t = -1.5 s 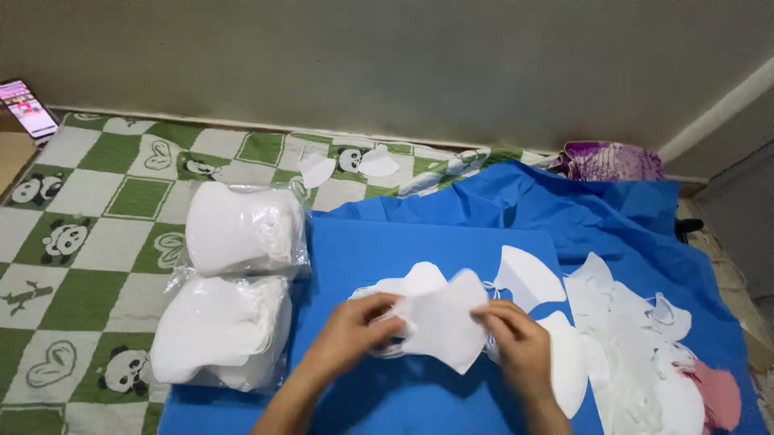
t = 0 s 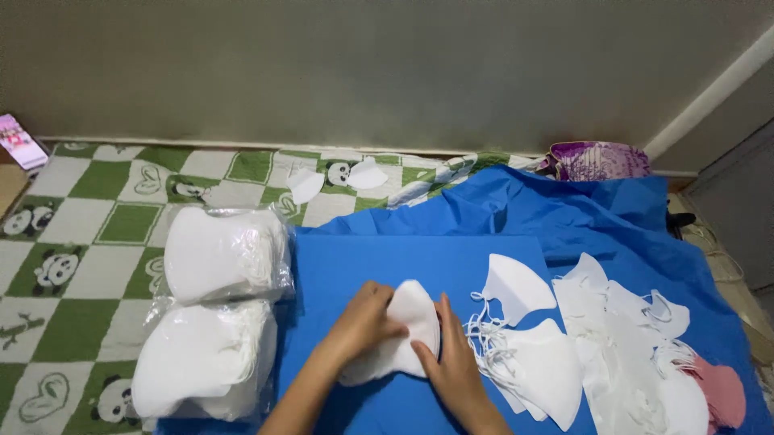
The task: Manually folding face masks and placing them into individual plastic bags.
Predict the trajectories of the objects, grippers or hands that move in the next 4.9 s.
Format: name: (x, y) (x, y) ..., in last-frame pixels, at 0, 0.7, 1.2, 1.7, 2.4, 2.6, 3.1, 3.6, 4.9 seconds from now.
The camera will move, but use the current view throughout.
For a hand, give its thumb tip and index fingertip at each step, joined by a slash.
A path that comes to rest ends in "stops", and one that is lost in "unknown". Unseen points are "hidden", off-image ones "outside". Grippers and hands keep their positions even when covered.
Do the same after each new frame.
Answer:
stack of white face masks: (404, 336) (403, 378) (404, 381) (406, 381) (411, 381) (412, 381) (408, 382) (407, 398) (420, 394)
left hand: (401, 332)/(395, 301) (424, 402)/(399, 341) (416, 392)/(401, 341) (406, 382)/(407, 350) (431, 394)/(412, 369) (429, 394)/(412, 363) (420, 391)/(397, 371) (385, 422)/(373, 355) (383, 410)/(386, 369)
right hand: (415, 345)/(442, 298) (421, 402)/(434, 339) (403, 410)/(432, 339) (403, 415)/(424, 348) (451, 407)/(454, 338) (456, 391)/(424, 354) (447, 397)/(424, 348) (440, 394)/(443, 360) (497, 405)/(499, 383)

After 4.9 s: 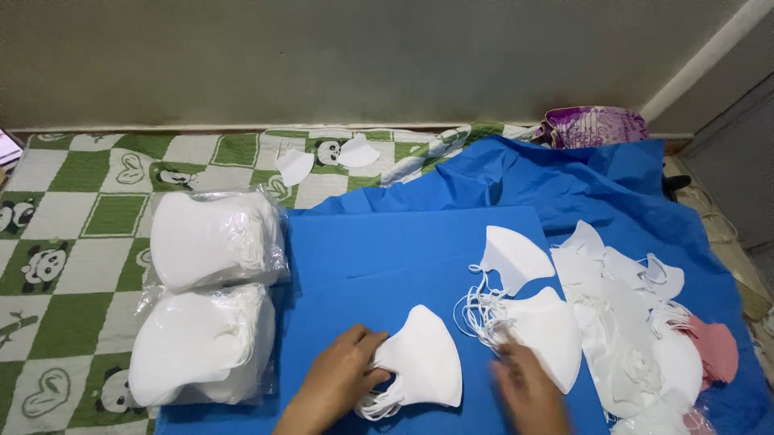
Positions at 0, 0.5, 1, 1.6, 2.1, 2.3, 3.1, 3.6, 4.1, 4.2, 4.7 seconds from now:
clear plastic bag: hidden hidden hidden (419, 274) (382, 238) (353, 235) (362, 251) (365, 252) stops
left hand: (384, 379)/(385, 340) (386, 372)/(370, 320) (381, 371)/(370, 321) (362, 295)/(368, 289) (348, 277)/(351, 258) (355, 289)/(362, 264) (357, 307)/(357, 300) (359, 301)/(355, 300) (354, 313)/(368, 300) (355, 316)/(369, 300) (335, 322)/(352, 304)

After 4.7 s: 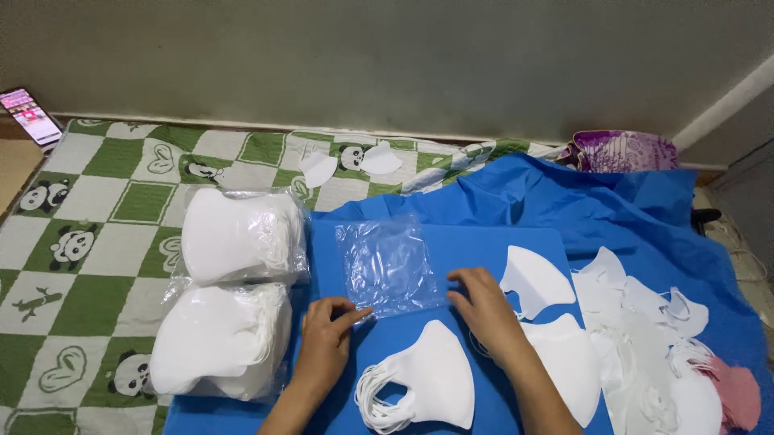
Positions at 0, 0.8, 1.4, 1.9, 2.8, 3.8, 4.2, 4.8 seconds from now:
stack of white face masks: (431, 377) (432, 378) (435, 381) (431, 392) (417, 395) (410, 375) (399, 382) (398, 364)
clear plastic bag: (388, 266) (384, 268) (384, 268) (384, 268) (385, 287) (376, 289) (379, 289) (386, 282)
left hand: (351, 329)/(370, 313) (432, 365)/(412, 338) (432, 369)/(422, 344) (431, 386)/(418, 357) (389, 336)/(390, 319) (379, 339)/(380, 335) (376, 330)/(377, 324) (387, 337)/(387, 331)
right hand: (451, 295)/(449, 280) (447, 374)/(465, 345) (446, 373)/(464, 346) (440, 387)/(470, 326) (443, 377)/(436, 341) (428, 355)/(423, 323) (415, 363)/(409, 333) (418, 352)/(418, 336)

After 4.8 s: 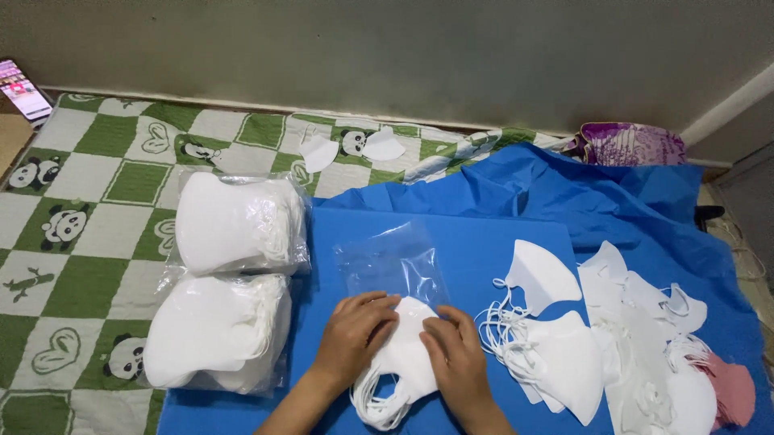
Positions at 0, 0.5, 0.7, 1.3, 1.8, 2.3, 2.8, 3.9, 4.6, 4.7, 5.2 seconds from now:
stack of white face masks: (404, 353) (408, 340) (410, 335) (417, 340) (420, 325) (416, 318) (416, 309) (409, 278) stops
clear plastic bag: (393, 271) (396, 266) (394, 264) (401, 264) (399, 265) (392, 263) (396, 262) (379, 248) stops
left hand: (394, 326)/(394, 320) (388, 319)/(395, 311) (382, 313)/(377, 276) (383, 319)/(382, 288) (379, 322)/(377, 305) (379, 321)/(376, 311) (381, 320)/(380, 305) (380, 322)/(392, 292) (394, 329)/(394, 296) (389, 338)/(390, 301) (373, 330)/(371, 310)
right hand: (424, 341)/(425, 326) (435, 323)/(435, 308) (439, 315)/(441, 302) (446, 335)/(449, 300) (451, 321)/(456, 302) (446, 313)/(447, 289) (418, 342)/(405, 308) (399, 315)/(410, 299) (396, 311)/(399, 286) (395, 311)/(392, 282) (393, 316)/(381, 280)

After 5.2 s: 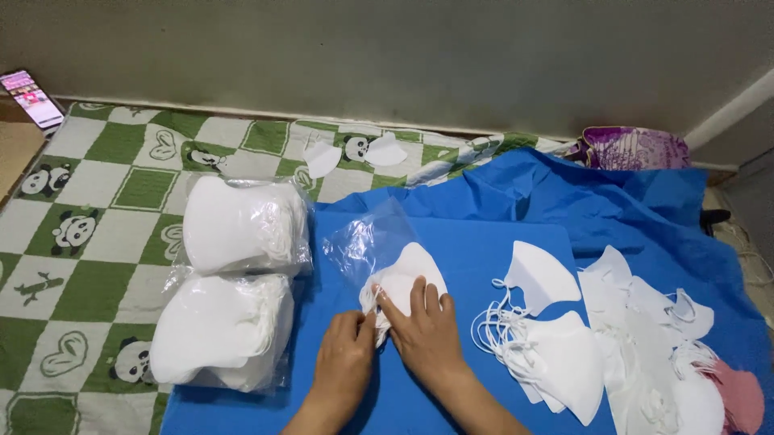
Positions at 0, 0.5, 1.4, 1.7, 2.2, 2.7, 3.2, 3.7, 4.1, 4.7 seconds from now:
stack of white face masks: (405, 282) (404, 281) (407, 288) (413, 290) (421, 309) (430, 322) (427, 317) (429, 310) (429, 308) (435, 301)
clear plastic bag: (376, 251) (376, 252) (376, 249) (381, 249) (407, 269) (411, 284) (413, 292) (425, 302) (426, 299) (430, 296)
left hand: (374, 335)/(373, 315) (375, 332)/(373, 314) (420, 336)/(401, 286) (416, 330)/(403, 285) (417, 350)/(414, 299) (414, 357)/(432, 318) (412, 355)/(428, 314) (415, 368)/(428, 337) (383, 360)/(374, 327) (384, 358)/(382, 329)
right hand: (394, 321)/(382, 285) (389, 326)/(379, 277) (445, 324)/(434, 297) (450, 290)/(447, 276) (461, 328)/(439, 299) (446, 349)/(433, 335) (437, 355)/(424, 338) (446, 400)/(432, 405) (399, 359)/(394, 326) (403, 353)/(401, 330)

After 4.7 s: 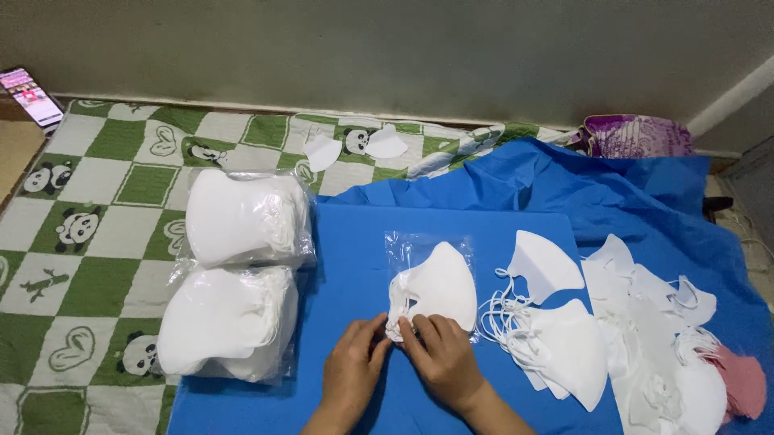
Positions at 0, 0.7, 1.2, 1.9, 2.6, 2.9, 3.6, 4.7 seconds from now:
stack of white face masks: (435, 290) (420, 272) (411, 272) (412, 269) (415, 269) (413, 272) stops
clear plastic bag: (431, 285) (416, 275) (404, 278) (407, 280) stops
left hand: (386, 347)/(383, 318) (385, 338)/(382, 340) (394, 340)/(364, 291) (382, 311)/(374, 289) (377, 320)/(374, 303) (377, 313)/(387, 289) (392, 326)/(403, 300) (396, 327)/(404, 303)
right hand: (404, 341)/(401, 319) (398, 315)/(395, 298) (402, 337)/(397, 312) (426, 314)/(427, 288) (423, 319)/(420, 291) (432, 319)/(417, 297) (456, 335)/(465, 322) (453, 362)/(453, 357)

